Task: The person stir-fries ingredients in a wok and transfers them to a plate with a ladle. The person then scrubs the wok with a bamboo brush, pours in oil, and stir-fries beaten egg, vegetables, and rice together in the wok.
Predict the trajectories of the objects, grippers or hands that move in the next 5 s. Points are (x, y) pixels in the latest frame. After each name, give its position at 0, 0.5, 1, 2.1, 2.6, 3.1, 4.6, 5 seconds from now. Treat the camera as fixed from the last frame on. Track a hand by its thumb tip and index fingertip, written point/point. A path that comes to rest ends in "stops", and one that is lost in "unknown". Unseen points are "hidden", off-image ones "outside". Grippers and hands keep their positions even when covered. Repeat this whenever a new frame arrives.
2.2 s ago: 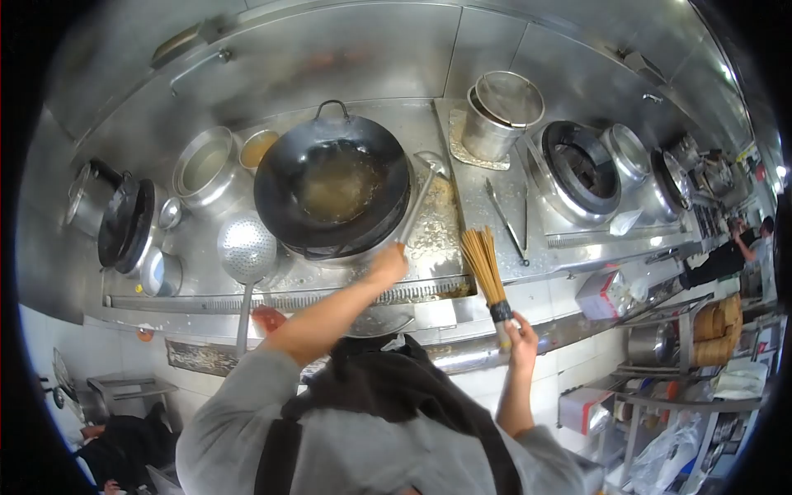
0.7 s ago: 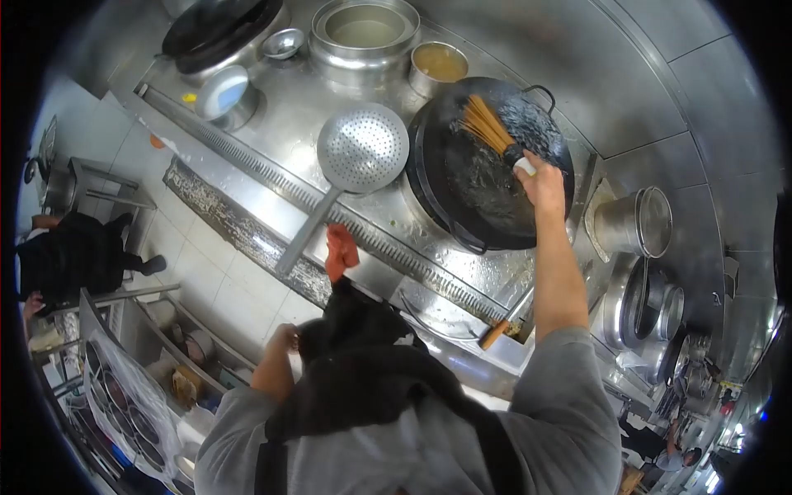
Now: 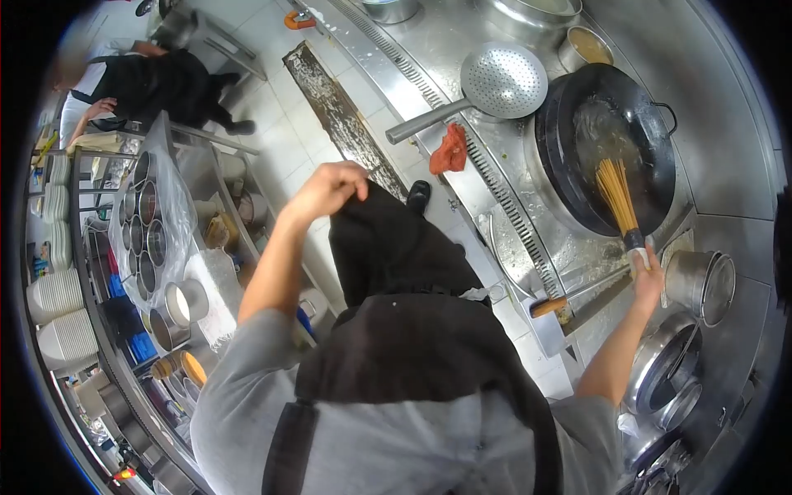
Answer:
black wok: (615, 148) (615, 148) (615, 148) (615, 148) (615, 148) (615, 148) (603, 153) (630, 142)
bamboo wok brush: (621, 208) (621, 202) (621, 195) hidden (624, 204) (632, 187) (634, 277) (614, 233)
red cloth: (449, 150) (449, 150) (449, 150) (449, 150) (449, 150) (449, 150) (539, 147) (586, 96)
left hand: (356, 188)/(361, 188) (254, 307)/(244, 284) (302, 265)/(298, 243) (388, 181)/(388, 161) (389, 162)/(387, 152) (384, 209)/(375, 203) (552, 147)/(561, 137) (588, 101)/(589, 96)
right hand: (637, 250)/(649, 240) (636, 249)/(645, 241) (638, 245)/(650, 236) (639, 242)/(651, 242) (640, 251)/(650, 243) (656, 213)/(664, 200) (622, 334)/(640, 322) (597, 287)/(613, 274)

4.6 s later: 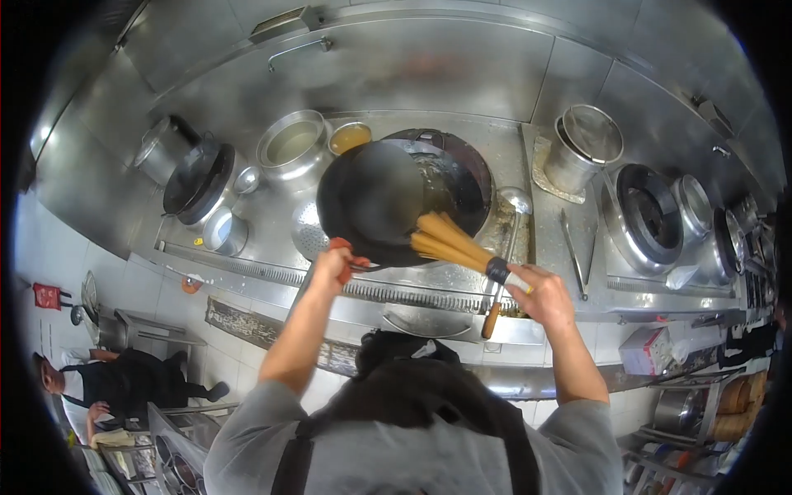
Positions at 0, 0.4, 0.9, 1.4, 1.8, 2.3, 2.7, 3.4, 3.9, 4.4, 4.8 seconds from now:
black wok: (398, 203) (399, 177) (434, 186) (396, 194) (410, 179) (418, 180) stops
bamboo wok brush: (465, 250) (422, 247) (431, 246) (549, 200) (475, 132) (488, 121) (433, 176) (470, 135) (430, 205) (458, 150) (517, 97)
red cloth: (345, 257) (326, 205) (351, 241) (338, 243) (388, 242) (340, 281) (337, 298) stops
left hand: (351, 249)/(352, 236) (328, 208)/(331, 201) (352, 251)/(348, 225) (342, 242)/(344, 234) (389, 241)/(387, 233) (348, 276)/(338, 272) (341, 304)/(325, 293) (332, 302)/(310, 294) (322, 302)/(301, 291) (348, 297)/(333, 281) (366, 318)/(357, 303)
right hand: (510, 284)/(512, 261) (459, 284)/(461, 264) (459, 283)/(465, 260) (545, 237)/(556, 221) (462, 164)/(476, 144) (480, 159)/(483, 135) (449, 188)/(446, 172) (475, 160)/(475, 147) (457, 206)/(454, 189) (481, 181)/(484, 157) (511, 128)/(520, 118)

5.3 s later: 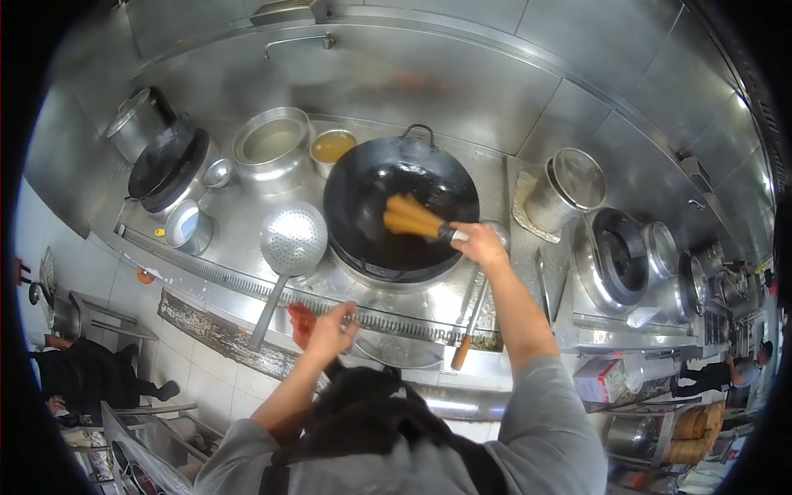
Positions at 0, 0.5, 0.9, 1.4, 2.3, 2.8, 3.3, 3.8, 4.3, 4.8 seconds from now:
bamboo wok brush: (421, 222) (522, 171) (521, 321) (503, 336) (494, 325) stops
steel ladle with wooden handle: (480, 292) (480, 292) (480, 292) (486, 266) (243, 154) (292, 120) (413, 87) (517, 208) (511, 272) (533, 317)
left hand: (355, 323)/(352, 308) (319, 356)/(316, 343) (439, 340)/(432, 336) (474, 308)/(466, 305) (241, 174)/(239, 176) (287, 97)/(285, 100) (399, 110)/(397, 112) (508, 238)/(499, 236) (517, 311)/(510, 317) (534, 373)/(538, 361)
right hand: (459, 238)/(459, 217) (522, 207)/(538, 198) (517, 355)/(525, 351) (501, 378)/(516, 368) (501, 374)/(519, 363) (475, 461)/(485, 460) (501, 435)/(509, 433) (458, 492)/(465, 493) outside outside

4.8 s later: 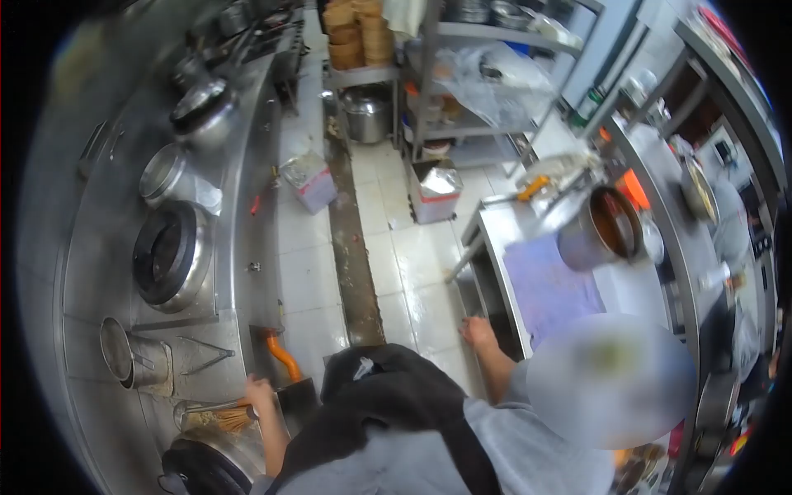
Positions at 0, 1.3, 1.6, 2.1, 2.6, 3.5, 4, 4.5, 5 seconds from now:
white towel: (401, 15) outside outside outside outside outside outside outside outside
left hand: (260, 378)/(250, 373) (393, 18)/(393, 21) (380, 5)/(379, 3) outside outside outside outside outside (391, 114)/(397, 114)
right hand: (458, 326)/(461, 316) (440, 141)/(443, 140) (418, 19)/(420, 16) (416, 2)/(411, 7) outside (390, 0)/outside (386, 3)/outside (392, 2)/outside outside

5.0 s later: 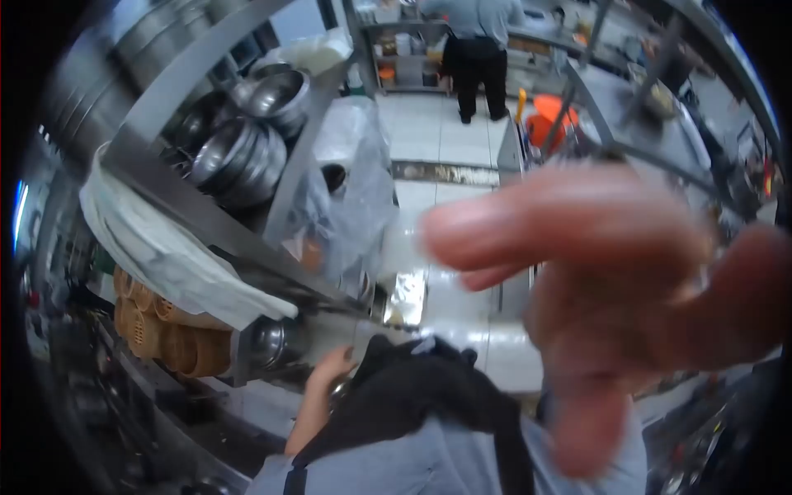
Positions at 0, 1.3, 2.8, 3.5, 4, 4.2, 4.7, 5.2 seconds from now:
left hand: (352, 354)/(348, 341) (490, 314)/(485, 312) (635, 145)/(662, 140) (604, 132)/(627, 121) (614, 139)/(636, 127) (619, 138)/(641, 124) (632, 148)/(654, 134) (723, 264)/(733, 250)
right hand: (522, 435)/(693, 193) (608, 378)/(600, 388) (640, 275)/(643, 260) (628, 266)/(632, 248) (633, 269)/(639, 247) (635, 270)/(642, 247) (640, 276)/(649, 251) (671, 326)/(682, 311)

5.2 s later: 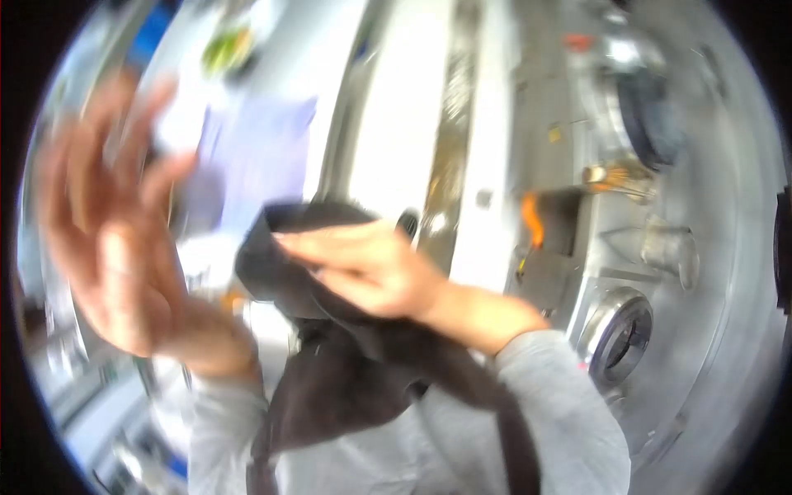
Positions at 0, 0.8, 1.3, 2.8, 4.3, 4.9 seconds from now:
steel ladle with wooden handle: (621, 191) (636, 188) (647, 193) (705, 310) (699, 276) (707, 292)
wire mesh strainer: (688, 260) (688, 260) (688, 260) (688, 260) (700, 206) (699, 231)
left hand: (112, 237)/(78, 138) (343, 194)/(345, 190) (406, 57)/(402, 55) (687, 250)/(680, 254) (682, 206)/(681, 203) (686, 225)/(684, 225)
right hand: (328, 263)/(297, 232) (597, 185)/(602, 186) (619, 193)/(617, 196) (670, 315)/(672, 317) (694, 304)/(690, 303) (696, 319)/(692, 316)

